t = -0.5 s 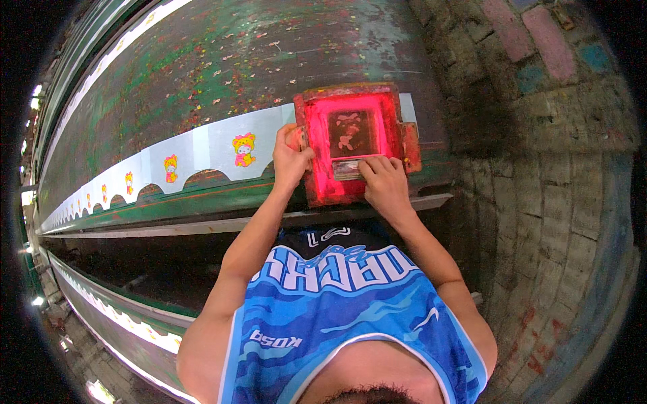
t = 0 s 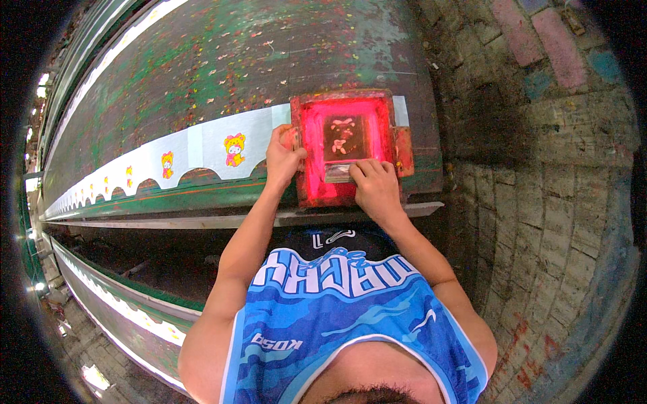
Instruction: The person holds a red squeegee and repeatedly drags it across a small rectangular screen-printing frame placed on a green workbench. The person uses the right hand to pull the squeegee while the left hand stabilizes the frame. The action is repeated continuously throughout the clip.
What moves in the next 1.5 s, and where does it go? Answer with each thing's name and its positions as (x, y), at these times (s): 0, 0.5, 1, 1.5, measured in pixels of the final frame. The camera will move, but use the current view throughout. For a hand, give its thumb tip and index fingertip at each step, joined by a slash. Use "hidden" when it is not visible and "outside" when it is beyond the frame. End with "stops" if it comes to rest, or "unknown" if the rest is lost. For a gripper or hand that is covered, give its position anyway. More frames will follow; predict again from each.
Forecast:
small squeegee: (346, 172) (345, 162) (346, 137) (350, 191)
right hand: (360, 180)/(354, 170) (356, 169)/(352, 158) (357, 144)/(354, 136) (357, 214)/(357, 194)

